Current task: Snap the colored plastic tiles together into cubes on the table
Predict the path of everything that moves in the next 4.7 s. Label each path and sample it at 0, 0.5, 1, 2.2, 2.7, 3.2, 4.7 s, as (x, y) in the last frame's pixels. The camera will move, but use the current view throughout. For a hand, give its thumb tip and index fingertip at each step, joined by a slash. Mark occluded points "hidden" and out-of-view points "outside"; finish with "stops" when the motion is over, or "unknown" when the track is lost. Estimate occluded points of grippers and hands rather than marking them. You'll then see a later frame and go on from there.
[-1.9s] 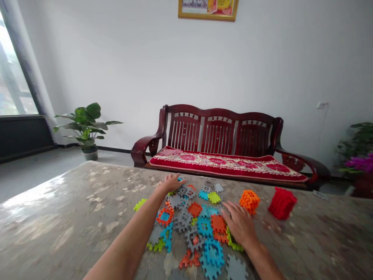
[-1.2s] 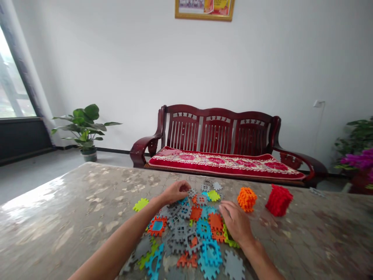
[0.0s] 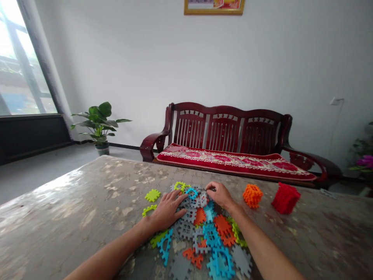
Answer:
pile of colored plastic tiles: (197, 222) (198, 225) (199, 225) (203, 224) (201, 220) (198, 219) (189, 209)
left hand: (185, 211)/(188, 195) (161, 229)/(160, 202) (169, 228)/(171, 206) (207, 215)/(210, 208) (195, 209)/(198, 198) outside/(226, 247) (162, 203)/(166, 188)
right hand: (209, 192)/(205, 191) (231, 207)/(231, 197) (225, 205)/(222, 197) (215, 202)/(213, 204) (227, 208)/(225, 201) (231, 233)/(225, 226) (222, 239)/(216, 218)

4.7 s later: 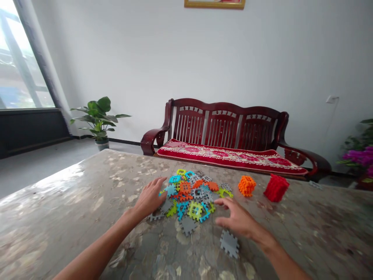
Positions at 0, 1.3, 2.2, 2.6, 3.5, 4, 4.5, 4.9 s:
right hand: (218, 220)/(213, 204) (217, 189)/(217, 184) (248, 198)/(259, 188) (246, 195)/(257, 180) (250, 195)/(247, 181) (247, 197)/(253, 181) (242, 191)/(259, 184) (245, 192)/(257, 187)

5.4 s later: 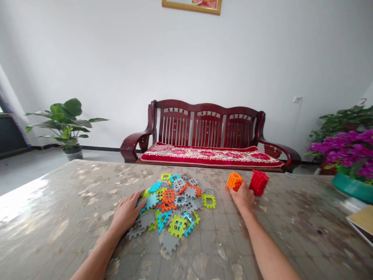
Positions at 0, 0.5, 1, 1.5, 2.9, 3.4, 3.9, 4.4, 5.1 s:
solid orange tile: hidden hidden hidden hidden hidden hidden (183, 189) (198, 183) (223, 196)
left hand: (144, 199)/(145, 192) (144, 199)/(145, 192) (146, 199)/(148, 194) (149, 201)/(151, 195) stops
right hand: (232, 188)/(242, 184) (231, 188)/(244, 183) (228, 199)/(238, 189) (218, 203)/(220, 192) (208, 200)/(201, 189) (207, 204)/(197, 200) (193, 194)/(185, 183) (203, 184)/(199, 179) (223, 197)/(225, 188)

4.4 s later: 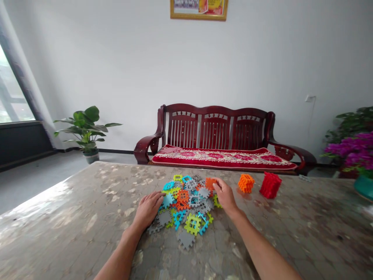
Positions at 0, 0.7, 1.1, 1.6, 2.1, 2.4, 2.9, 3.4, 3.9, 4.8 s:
solid orange tile: (210, 184) (235, 197) (237, 196) (230, 192) stops
solid orange tile: (204, 192) (204, 192) (204, 192) (204, 192) (207, 192) (209, 192) (211, 193) (211, 194) (220, 191) (216, 191)
right hand: (215, 185)/(211, 181) (235, 198)/(236, 190) (238, 199)/(237, 190) (223, 199)/(216, 192) (213, 202)/(204, 193) (212, 197)/(209, 186) (213, 198)/(210, 184) (212, 199)/(211, 183) (220, 196)/(222, 183) (234, 197)/(231, 186)

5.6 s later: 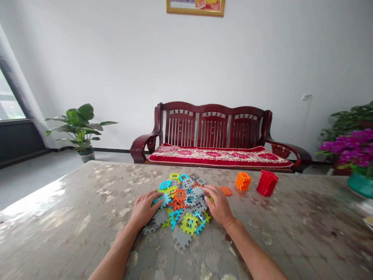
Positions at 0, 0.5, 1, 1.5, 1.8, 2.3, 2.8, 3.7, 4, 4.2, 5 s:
lime green frame tile: (216, 200) (216, 200) (216, 200) (217, 199) (219, 198) (218, 199) (227, 197) (237, 198) (241, 199) (240, 198) (243, 196)
left hand: (161, 200)/(163, 196) (160, 199)/(161, 195) (159, 199)/(161, 195) (158, 198)/(160, 194) (157, 196)/(160, 193) (155, 194)/(158, 193) (155, 194)/(159, 194) (156, 196)/(159, 194) stops
right hand: (208, 197)/(202, 189) (204, 199)/(199, 191) (183, 241)/(180, 215) (203, 200)/(200, 194) (220, 200)/(217, 195) (220, 203)/(218, 203) (233, 192)/(229, 195) (231, 197)/(227, 189) (244, 202)/(243, 193) (242, 201)/(243, 193) (241, 197)/(243, 191)

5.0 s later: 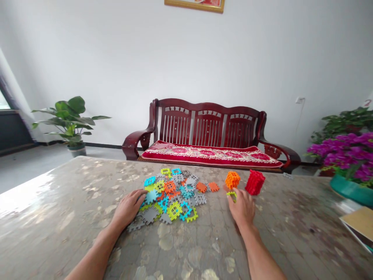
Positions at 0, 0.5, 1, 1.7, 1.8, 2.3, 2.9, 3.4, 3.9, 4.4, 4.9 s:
lime green arch tile: (192, 215) (192, 218) (208, 212) (209, 211) (211, 211) (210, 211) (235, 195) stops
right hand: (230, 196)/(232, 191) (195, 220)/(193, 218) (216, 217)/(211, 213) (214, 218)/(210, 209) (216, 219)/(211, 209) (216, 219)/(211, 207) (237, 198)/(241, 191) (232, 198)/(239, 193) (234, 198)/(238, 192) (234, 197)/(240, 191) (217, 197)/(215, 190)

